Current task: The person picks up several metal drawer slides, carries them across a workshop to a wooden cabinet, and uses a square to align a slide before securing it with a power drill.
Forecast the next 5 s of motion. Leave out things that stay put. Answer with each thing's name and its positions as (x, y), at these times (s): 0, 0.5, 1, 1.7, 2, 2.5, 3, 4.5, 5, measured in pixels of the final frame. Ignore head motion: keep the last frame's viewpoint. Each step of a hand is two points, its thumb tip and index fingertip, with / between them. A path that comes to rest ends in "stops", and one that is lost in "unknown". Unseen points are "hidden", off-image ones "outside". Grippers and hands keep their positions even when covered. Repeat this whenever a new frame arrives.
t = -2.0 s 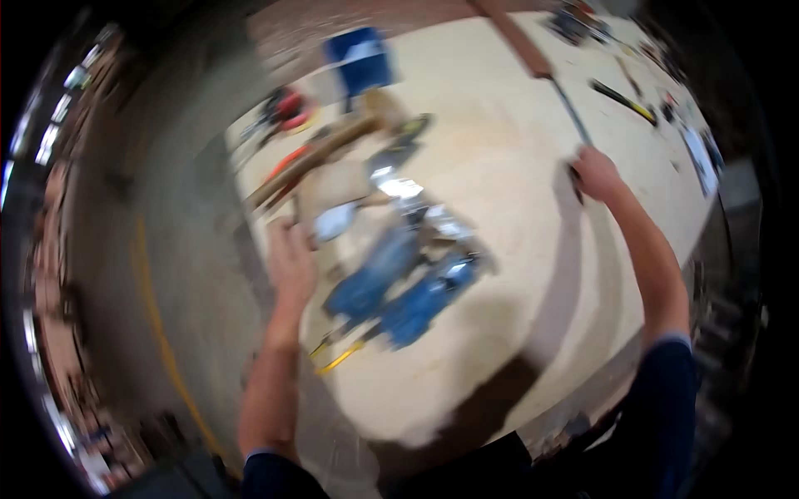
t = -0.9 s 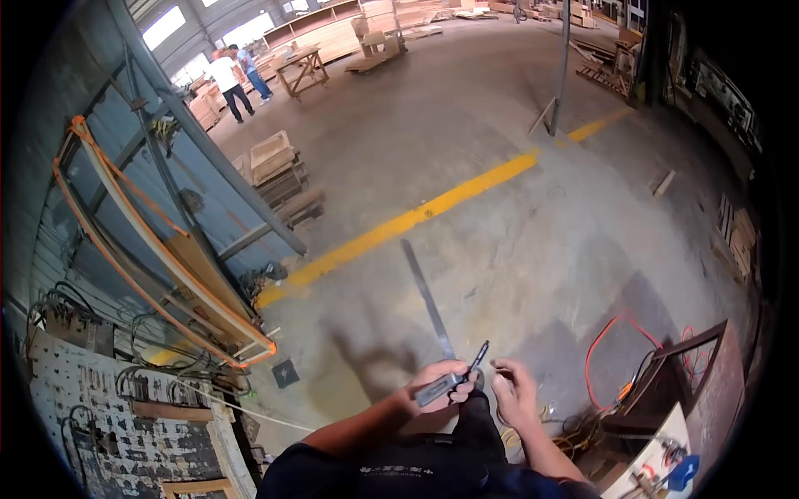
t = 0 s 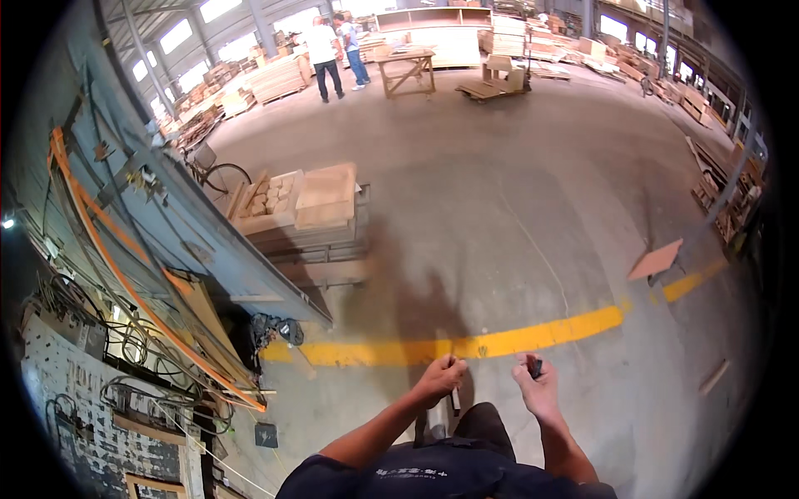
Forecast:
metal try square: (452, 380) (486, 185) (478, 118) (466, 72) (462, 61) (458, 49) (451, 38) (416, 45) (416, 45)
black marker pen: (534, 368) (512, 174) (497, 132) (479, 71) (480, 60) (474, 49) (461, 37) (422, 46) (406, 48)
left hand: (466, 363)/(463, 370) (467, 201)/(463, 198) (463, 109)/(461, 108) (456, 73)/(455, 75) (453, 61)/(452, 64) (447, 50)/(445, 53) (436, 46)/(437, 47) (427, 44)/(426, 46) (416, 43)/(414, 44)
right hand: (514, 368)/(514, 363) (507, 177)/(506, 165) (496, 132)/(499, 134) (476, 70)/(479, 73) (477, 60)/(480, 62) (471, 49)/(472, 51) (459, 38)/(460, 39) (423, 46)/(426, 46) (407, 48)/(407, 48)

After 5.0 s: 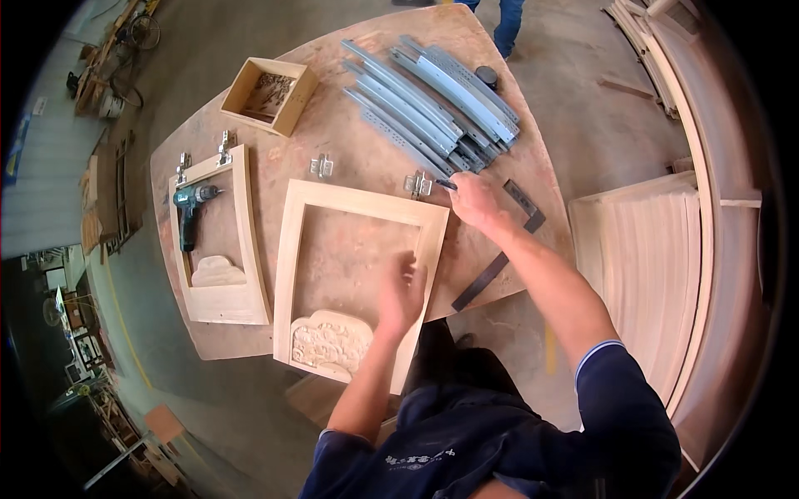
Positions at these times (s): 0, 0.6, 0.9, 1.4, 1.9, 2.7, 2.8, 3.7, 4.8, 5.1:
black marker pen: (447, 185) (595, 260) (695, 272) (741, 219) (732, 200) (725, 246) (710, 252) (491, 216) (490, 207) (497, 210)
metal drawer slide: (399, 140) (518, 187) (675, 253) (727, 218) (727, 204) (732, 209) stops
small wooden screw box: (268, 96) (268, 96) (268, 96) (268, 96) (268, 96) (268, 96) (268, 96) (268, 96) (306, 106) (307, 125)
left hand: (422, 268)/(410, 254) (538, 243)/(533, 231) (670, 287)/(669, 277) (720, 222)/(717, 219) (712, 205)/(712, 198) (646, 245)/(643, 246) (617, 257)/(611, 259) (312, 160)/(288, 147) (327, 130)/(324, 137) (298, 155)/(288, 159)
right hand: (451, 189)/(456, 187) (562, 273)/(558, 250) (674, 264)/(672, 259) (729, 212)/(724, 220) (723, 198)/(720, 208) (710, 239)/(708, 247) (694, 246)/(693, 256) (497, 223)/(499, 218) (495, 219)/(498, 216) (500, 222)/(506, 217)

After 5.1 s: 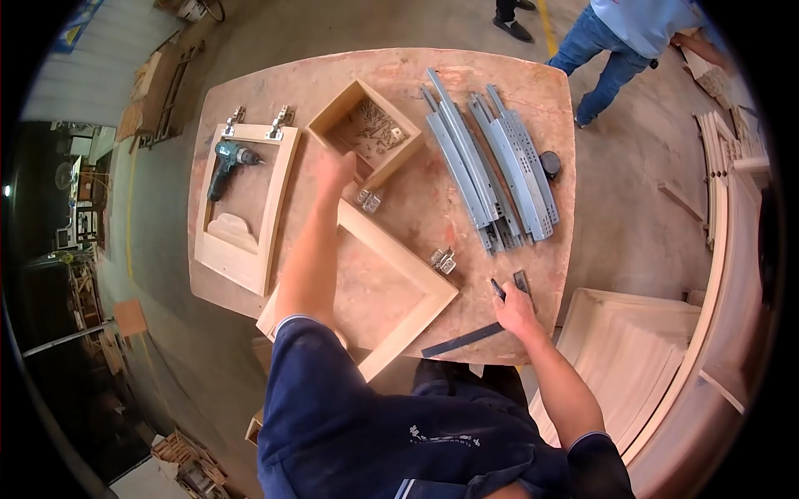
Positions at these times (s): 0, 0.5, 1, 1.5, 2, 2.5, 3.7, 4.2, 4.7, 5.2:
black marker pen: (498, 289) (496, 285) (490, 283) (478, 285) stops
metal drawer slide: (706, 387) (706, 387) (706, 387) (706, 387) (706, 387) (698, 376) (736, 307) (745, 215) (742, 197) (743, 197)
small wooden screw box: (366, 132) (350, 154) (324, 292) (342, 274) (353, 286) stops
left hand: (346, 158)/(337, 155) (316, 183)/(312, 170) (306, 316)/(299, 308) (315, 295)/(306, 285) (450, 324)/(445, 310) (491, 309)/(489, 298) (694, 330)/(702, 306) (726, 208)/(723, 193) (728, 187)/(725, 161) (731, 187)/(728, 164)
right hand: (497, 297)/(504, 294) (496, 293)/(500, 292) (484, 300)/(482, 298) (515, 323)/(512, 313) (679, 386)/(676, 382) (702, 369)/(697, 376) (700, 310)/(701, 302) (742, 211)/(738, 215) (744, 196)/(741, 200) (746, 198)/(742, 200)

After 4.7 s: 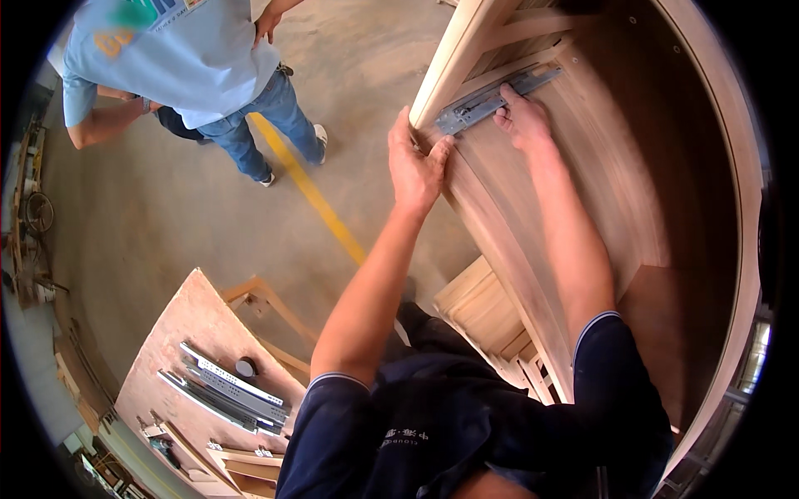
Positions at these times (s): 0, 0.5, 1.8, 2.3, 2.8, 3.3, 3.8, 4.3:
metal try square: (323, 442) (323, 442) (323, 442) (323, 442) (338, 443) (321, 439) (300, 465) (300, 465)
metal drawer slide: (493, 101) (495, 99) (502, 98) (483, 81) hidden hidden hidden hidden
left hand: (444, 139)/(410, 109) (447, 134)/(415, 110) (454, 147)/(413, 121) (321, 380)/(296, 378) (339, 441)/(338, 456) (330, 442)/(334, 446) (279, 484)/(278, 485) (274, 462)/(276, 461)
right hand: (502, 85)/(503, 93) (507, 83)/(504, 91) (510, 85)/(506, 98) (498, 72)/(502, 89) (329, 278)/(320, 266) (266, 420)/(258, 420) (294, 429)/(293, 428) (305, 437)/(300, 437)

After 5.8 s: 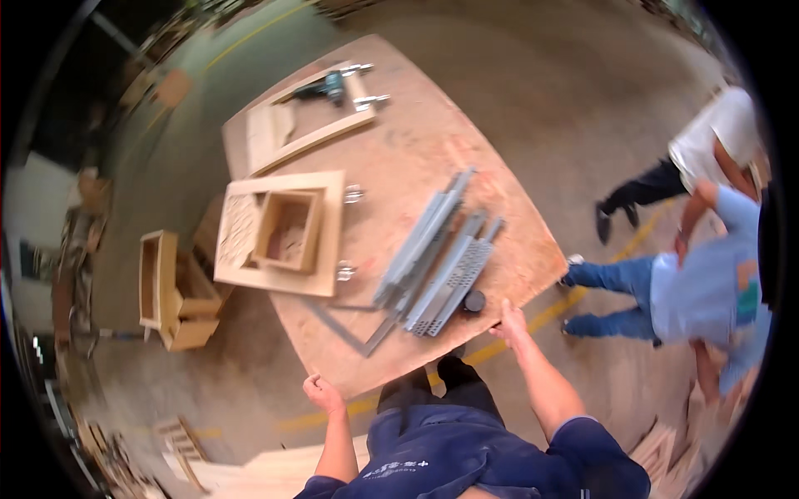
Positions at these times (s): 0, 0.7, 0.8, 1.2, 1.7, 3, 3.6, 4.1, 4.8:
teal cordless drill: (325, 87) (325, 87) (325, 87) (325, 87) (325, 87) (509, 190) (577, 368) (581, 412) (578, 427)
wooden work table: (381, 212) (381, 210) (387, 210) (397, 201) (388, 206) (380, 198) stops
left hand: (317, 379)/(317, 377) (304, 381)/(302, 379) (314, 381)/(315, 379) (415, 355)/(417, 344) (379, 386)/(374, 380) (513, 277)/(525, 268) (608, 437)/(610, 423) (650, 433)/(645, 429) (640, 432)/(638, 425)
right hand: (503, 299)/(495, 305) (484, 312)/(474, 326) (476, 322)/(463, 338) (506, 255)/(511, 245) (507, 186)/(503, 169) (536, 187)/(530, 176) (613, 367)/(610, 377) (631, 400)/(618, 411) (614, 413)/(607, 422)

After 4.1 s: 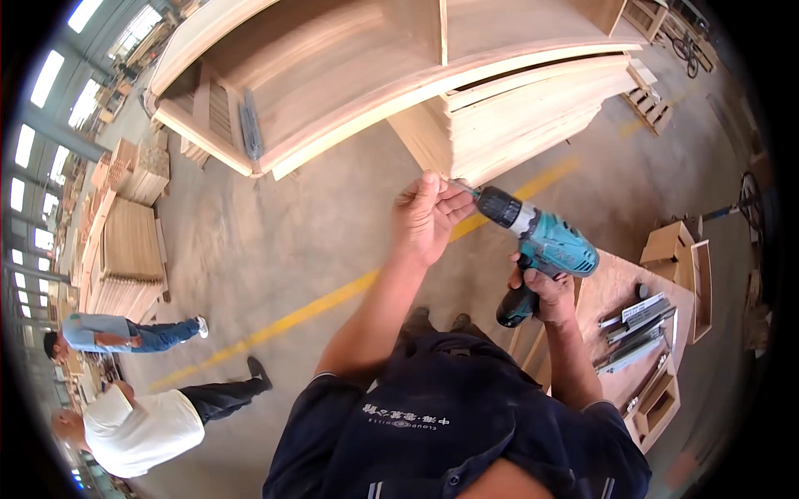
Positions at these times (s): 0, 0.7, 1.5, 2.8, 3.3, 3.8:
teal cordless drill: (543, 247) (494, 204) (381, 113) (385, 63) (380, 71) (380, 71)
left hand: (426, 175)/(440, 188) (387, 166)/(388, 179) (259, 132)/(240, 137) (255, 129)/(241, 132) (272, 120)/(255, 122) (346, 67)/(349, 68)
right hand: (531, 273)/(526, 250) (480, 228)/(475, 211) (378, 131)/(371, 126) (377, 63)/(375, 67) (387, 94)/(392, 95) (474, 258)/(473, 262)

